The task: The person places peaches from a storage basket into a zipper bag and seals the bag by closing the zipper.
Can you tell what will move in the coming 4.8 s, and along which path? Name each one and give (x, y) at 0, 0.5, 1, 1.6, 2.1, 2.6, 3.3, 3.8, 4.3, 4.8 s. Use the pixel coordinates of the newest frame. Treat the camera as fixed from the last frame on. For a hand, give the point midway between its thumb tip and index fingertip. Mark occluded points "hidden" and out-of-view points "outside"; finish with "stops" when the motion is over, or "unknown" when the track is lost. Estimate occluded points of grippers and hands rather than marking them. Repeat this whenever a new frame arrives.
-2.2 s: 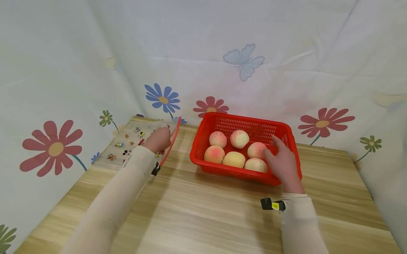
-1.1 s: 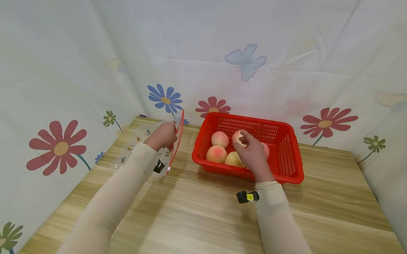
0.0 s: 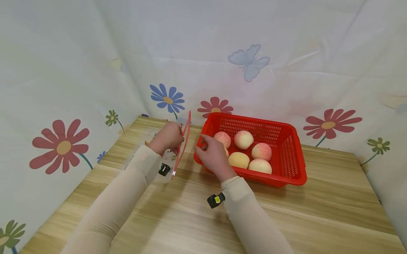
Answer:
clear printed zipper bag with red zip: (163, 148) (169, 151) (172, 152) (175, 147) (170, 142) (167, 140) (177, 141) (178, 141) stops
left hand: (177, 140) (179, 140) (184, 136) (177, 128) (159, 120) (153, 115) (173, 121) (176, 122) (178, 122) (181, 122)
right hand: (194, 141) (184, 141) (181, 144) (187, 141) (190, 144) (194, 147) (192, 145) (196, 139) (206, 144) (209, 149)

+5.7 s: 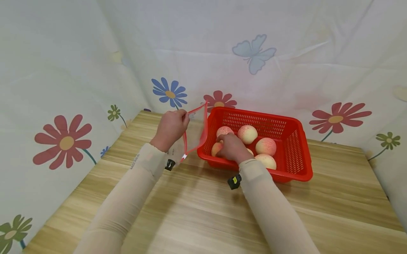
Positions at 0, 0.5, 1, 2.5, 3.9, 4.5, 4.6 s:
pink and yellow peach: (220, 150) (223, 145) (224, 135) (202, 134) (182, 147) stops
right hand: (212, 147) (214, 141) (215, 131) (193, 132) (208, 135) (218, 137) (219, 138)

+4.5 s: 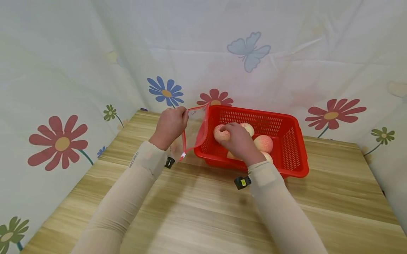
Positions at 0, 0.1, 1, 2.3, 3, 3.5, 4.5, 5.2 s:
yellow peach: (234, 155) (234, 155) (234, 155) (231, 145) (224, 135) (217, 131) (201, 130) (194, 132)
right hand: (215, 135) (216, 136) (225, 151) (224, 143) (219, 133) (212, 129) (195, 130) (193, 130)

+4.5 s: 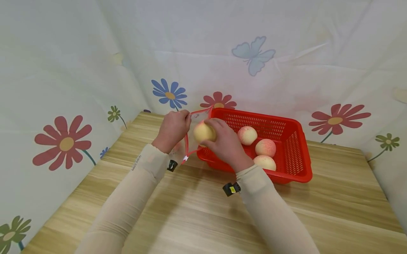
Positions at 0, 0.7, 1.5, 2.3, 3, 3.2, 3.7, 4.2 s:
yellow peach: (205, 133) (199, 135) (183, 145) stops
right hand: (199, 132) (197, 133) (203, 135) (217, 139) (232, 143) (235, 145) (242, 153) (249, 159)

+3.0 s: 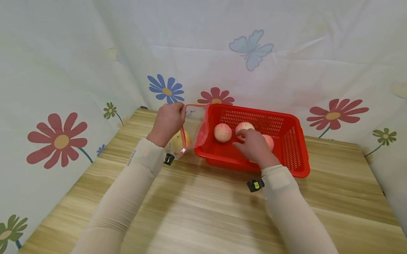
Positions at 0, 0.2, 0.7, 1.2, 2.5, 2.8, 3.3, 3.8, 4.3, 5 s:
pale cream peach with pink blush: (261, 161) (261, 161) (261, 161) hidden (256, 154) (254, 152) (249, 145) (244, 139) (238, 135) (232, 133)
right hand: (230, 139) (233, 142) (240, 149) (247, 155) (245, 153) (243, 148) (239, 140) (237, 134) (231, 131) (225, 128)

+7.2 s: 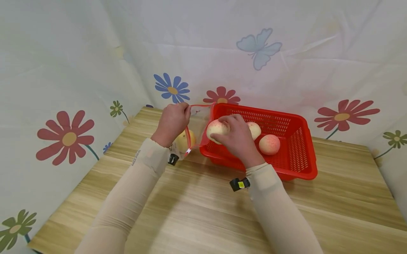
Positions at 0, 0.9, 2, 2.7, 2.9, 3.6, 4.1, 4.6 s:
clear printed zipper bag with red zip: (190, 133) (189, 134) (188, 134) (187, 134) (186, 134) (189, 134) (185, 132) (187, 124)
pale cream peach with pink blush: (218, 132) (213, 132) (200, 132) (193, 138) (192, 137) (192, 139) (190, 141) (188, 135)
left hand: (187, 110) (187, 110) (186, 111) (185, 111) (185, 111) (187, 114) (182, 152) (164, 131)
right hand: (210, 128) (206, 129) (193, 129) (199, 122) (202, 116) (204, 107) (203, 105) (202, 96)

